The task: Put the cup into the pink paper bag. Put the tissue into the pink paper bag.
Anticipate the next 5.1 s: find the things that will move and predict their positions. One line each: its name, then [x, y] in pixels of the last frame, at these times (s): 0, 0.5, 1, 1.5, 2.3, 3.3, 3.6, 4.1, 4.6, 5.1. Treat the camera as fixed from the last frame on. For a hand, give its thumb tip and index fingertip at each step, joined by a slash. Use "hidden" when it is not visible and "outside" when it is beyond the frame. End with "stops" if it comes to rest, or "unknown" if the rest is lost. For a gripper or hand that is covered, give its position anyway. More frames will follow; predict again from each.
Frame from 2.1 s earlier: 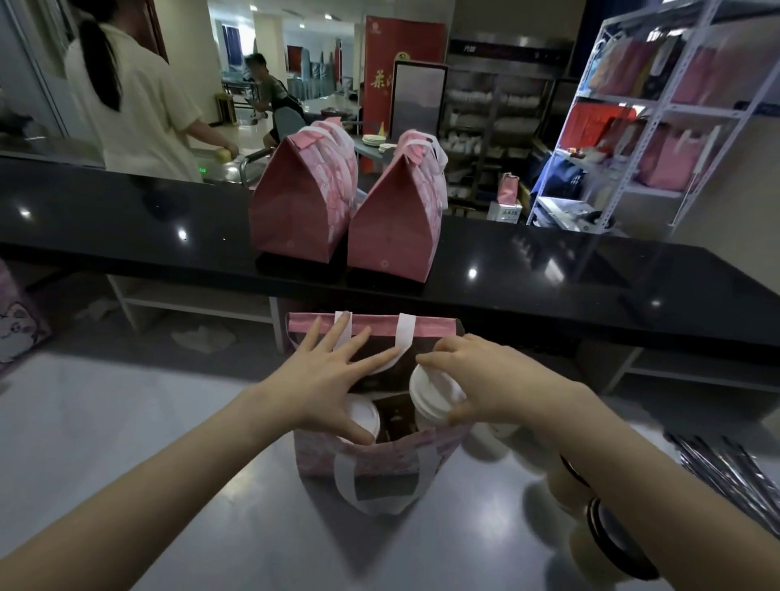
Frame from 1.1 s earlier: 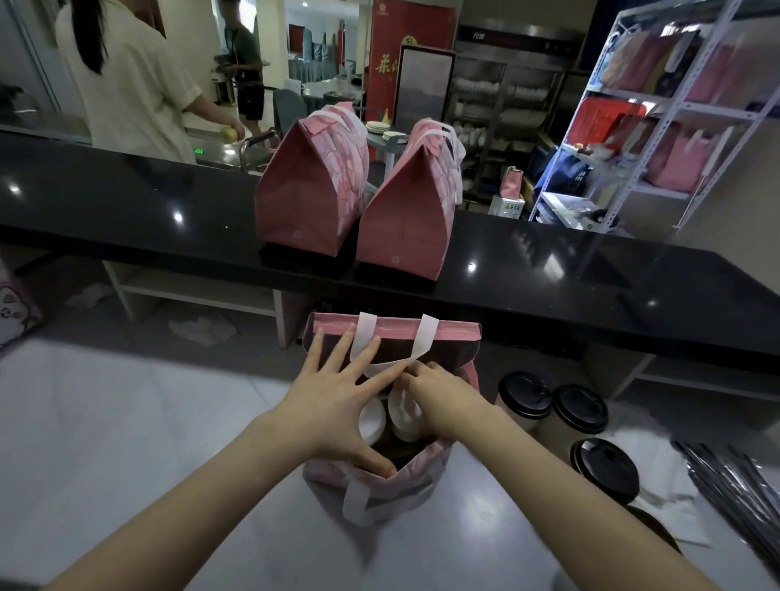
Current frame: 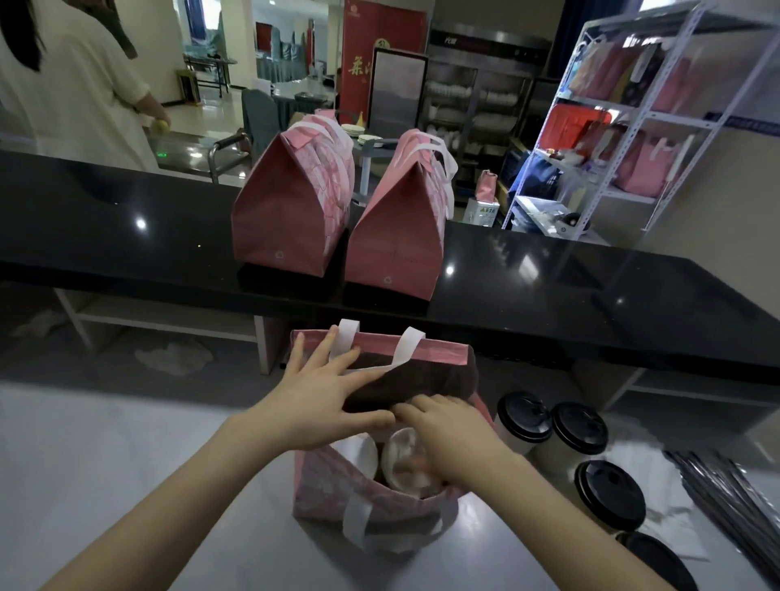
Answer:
pink bag with white handles: [383, 439] [388, 437] [367, 438] [368, 428] [368, 428] [368, 428] [368, 428] [368, 428] [383, 435] [376, 436]
white tissue: hidden hidden hidden [687, 475] [641, 478] [752, 449] [740, 414] [514, 362] [377, 424] [392, 423]
left hand: [394, 417]/[394, 355] [383, 430]/[385, 373] [451, 402]/[444, 361] [682, 433]/[675, 423] [640, 463]/[633, 433] [753, 452]/[732, 416] [724, 403]/[712, 387] [486, 351]/[488, 320] [362, 459]/[365, 348] [379, 419]/[366, 325]
right hand: [398, 450]/[392, 405] [476, 421]/[471, 402] [510, 420]/[502, 381] [724, 458]/[711, 447] [652, 472]/[646, 445] [756, 441]/[759, 431] [739, 398]/[737, 382] [515, 347]/[520, 341] [385, 403]/[386, 407] [409, 402]/[401, 385]

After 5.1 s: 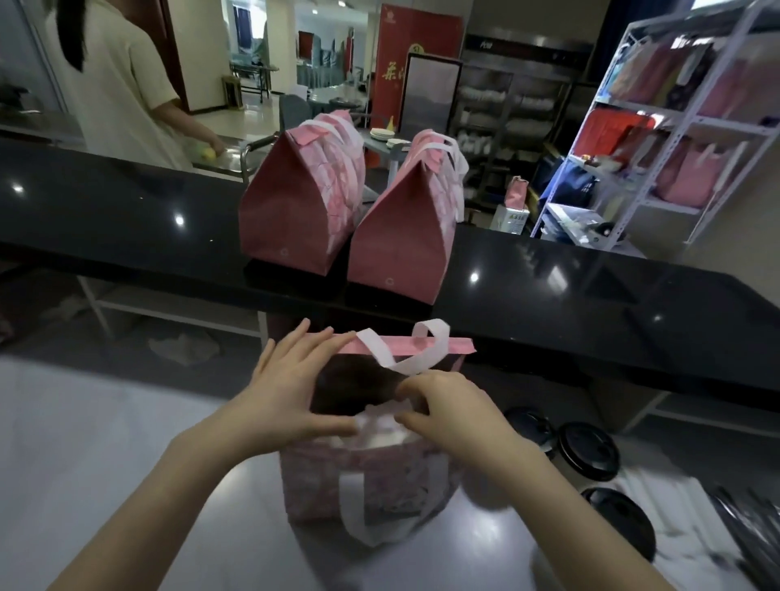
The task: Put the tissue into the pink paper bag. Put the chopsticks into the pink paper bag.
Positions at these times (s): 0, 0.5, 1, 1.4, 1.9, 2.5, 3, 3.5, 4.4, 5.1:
pink bag with white handles: [372, 441] [289, 419] [289, 419] [289, 419] [289, 419] [289, 419] [289, 419] [289, 419] [382, 442] [391, 435]
wrapped black chopsticks: hidden hidden hidden [778, 563] outside outside [578, 399] [361, 384] hidden hidden
left hand: [361, 425]/[356, 326] [604, 390]/[610, 381] [778, 529]/outside [721, 537]/[719, 534] [745, 525]/[738, 516] outside [556, 392]/[571, 389] [314, 377]/[325, 374] [344, 450]/[343, 347] [347, 393]/[336, 336]
right hand: [397, 409]/[392, 390] [643, 436]/[632, 429] outside [779, 587]/[779, 578] outside outside [596, 419]/[592, 402] [386, 394]/[375, 374] [433, 380]/[423, 342] [433, 346]/[425, 348]

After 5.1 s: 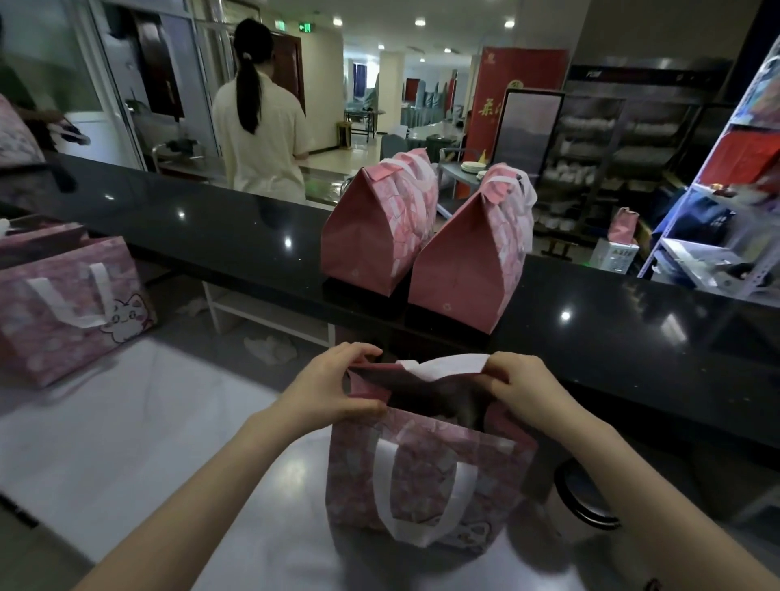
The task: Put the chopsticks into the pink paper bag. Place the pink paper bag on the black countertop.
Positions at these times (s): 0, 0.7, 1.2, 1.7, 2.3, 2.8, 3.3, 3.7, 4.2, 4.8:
pink bag with white handles: [424, 457] [416, 467] [417, 467] [418, 466] [417, 469] [414, 464] [382, 466] [347, 468] [349, 472] [323, 505]
left hand: [386, 407]/[383, 352] [367, 413]/[367, 401] [361, 402]/[370, 401] [369, 398]/[378, 383] [422, 393]/[420, 390] [362, 392]/[368, 377] [305, 408]/[304, 408] [274, 451]/[269, 454] [270, 468]/[287, 454] outside/[227, 540]
right hand: [478, 375]/[471, 376] [485, 432]/[484, 414] [492, 431]/[487, 421] [496, 415]/[489, 403] [444, 399]/[437, 395] [492, 409]/[483, 397] [455, 387]/[441, 385] [392, 362]/[388, 345] [411, 518]/[426, 486] outside/[348, 565]

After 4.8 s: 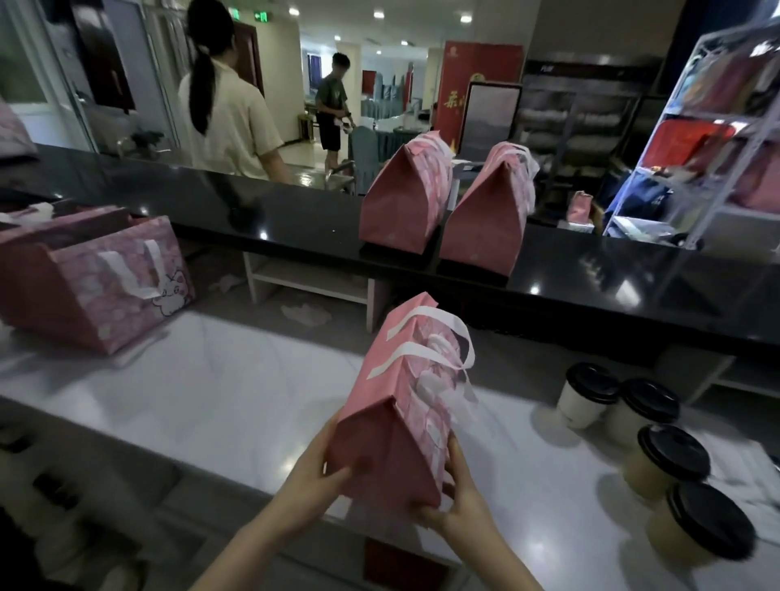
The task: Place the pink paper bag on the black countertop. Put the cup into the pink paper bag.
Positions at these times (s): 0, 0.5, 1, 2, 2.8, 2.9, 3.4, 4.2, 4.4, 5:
pink bag with white handles: [400, 408] [323, 377] [265, 258] [310, 186] [328, 180] stops
pink bag with white handles: [116, 283] [116, 283] [116, 283] [116, 283] [116, 283] [116, 283] [125, 292] [160, 303] [216, 308] [451, 393]
left hand: [364, 467]/[357, 415] [294, 463]/[266, 392] [233, 310]/[206, 258] [287, 207]/[264, 164] [284, 205]/[275, 177] [250, 217]/[248, 194] [82, 258]/[72, 237] [78, 272]/[76, 259] [135, 276]/[131, 266] [392, 357]/[395, 345]
right hand: [408, 518]/[439, 431] [341, 487]/[379, 392] [275, 336]/[305, 267] [308, 219]/[332, 179] [317, 209]/[330, 173] [298, 214]/[306, 182] [137, 236]/[121, 218] [144, 249]/[147, 249] [204, 263]/[206, 263] [468, 352]/[466, 350]

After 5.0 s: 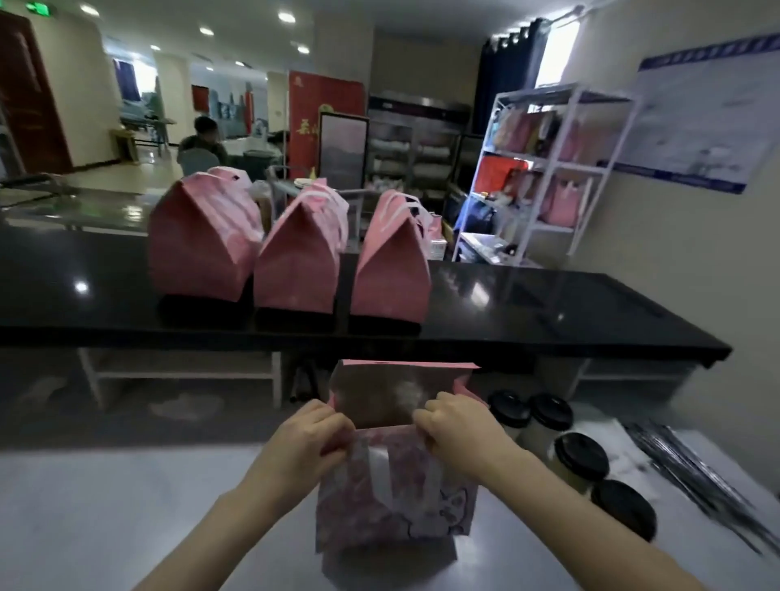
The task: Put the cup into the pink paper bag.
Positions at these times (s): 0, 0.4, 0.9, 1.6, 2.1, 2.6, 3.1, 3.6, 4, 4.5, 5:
pink bag with white handles: [397, 461] [419, 450] [413, 435] [399, 440] [406, 439] [414, 439] [419, 443] [422, 436] [426, 438] [430, 437] [435, 439]
black-lidded white paper cup: [507, 414] [507, 414] [501, 417] [493, 420] [534, 342] [461, 419] [425, 448] [403, 455] [399, 451] [400, 457] [404, 453]
left hand: [348, 460]/[351, 446] [386, 442]/[390, 427] [405, 401]/[402, 392] [444, 430]/[435, 360] [453, 454]/[436, 357] [450, 442]/[437, 356] [448, 480]/[436, 367] [434, 468]/[418, 364] [434, 476]/[425, 365] [427, 457]/[414, 359] [426, 445]/[414, 358]
right hand: [427, 429]/[422, 425] [457, 415]/[455, 410] [463, 392]/[460, 375] [512, 433]/[488, 391] [567, 358]/[530, 307] [485, 422]/[449, 378] [452, 458]/[418, 404] [421, 457]/[393, 422] [417, 458]/[391, 413] [410, 459]/[383, 427] [406, 460]/[384, 423]

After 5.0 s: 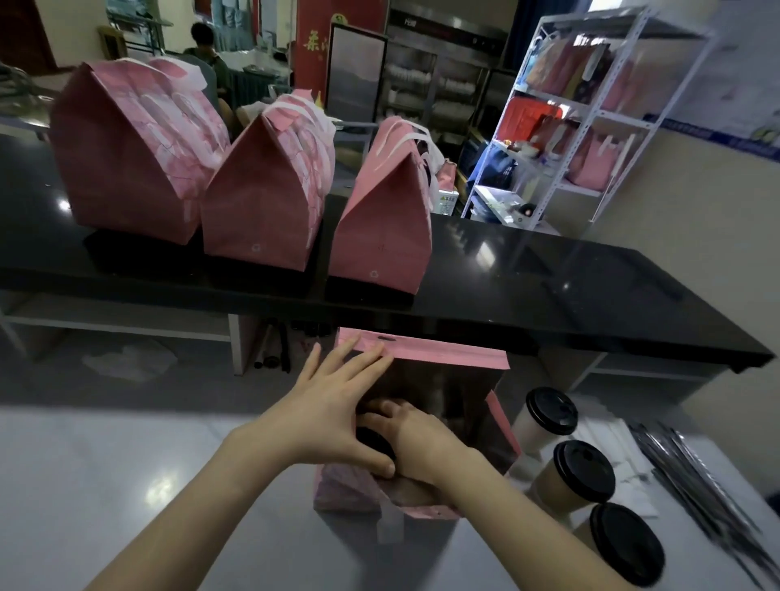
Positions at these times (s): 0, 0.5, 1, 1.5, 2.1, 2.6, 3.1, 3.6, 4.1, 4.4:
pink bag with white handles: [414, 426] [427, 434] [458, 432] [475, 432] [458, 438] [447, 440] [462, 451] [467, 455] [455, 446] [451, 438]
black-lidded white paper cup: [374, 447] [405, 444] [405, 444] [405, 444] [405, 444] [405, 444] [405, 444] [405, 444] hidden hidden
black-lidded white paper cup: [545, 419] [545, 419] [545, 419] [540, 416] [567, 347] [471, 415] [462, 440] [457, 454] [431, 446] [430, 442]
left hand: [394, 465]/[394, 345] [398, 469]/[409, 342] [479, 438]/[465, 342] [477, 451]/[469, 350] [466, 457]/[446, 344] [464, 462]/[442, 344] [491, 523]/[461, 372] [487, 527]/[455, 372] [466, 503]/[448, 364] [469, 483]/[442, 358]
right hand: [372, 463]/[352, 414] [491, 493]/[481, 448] [540, 428]/[516, 389] [542, 427]/[527, 384] [581, 373]/[547, 308] [479, 439]/[448, 386] [477, 463]/[449, 409] [476, 467]/[449, 417] [446, 461]/[424, 412] [439, 460]/[421, 411]

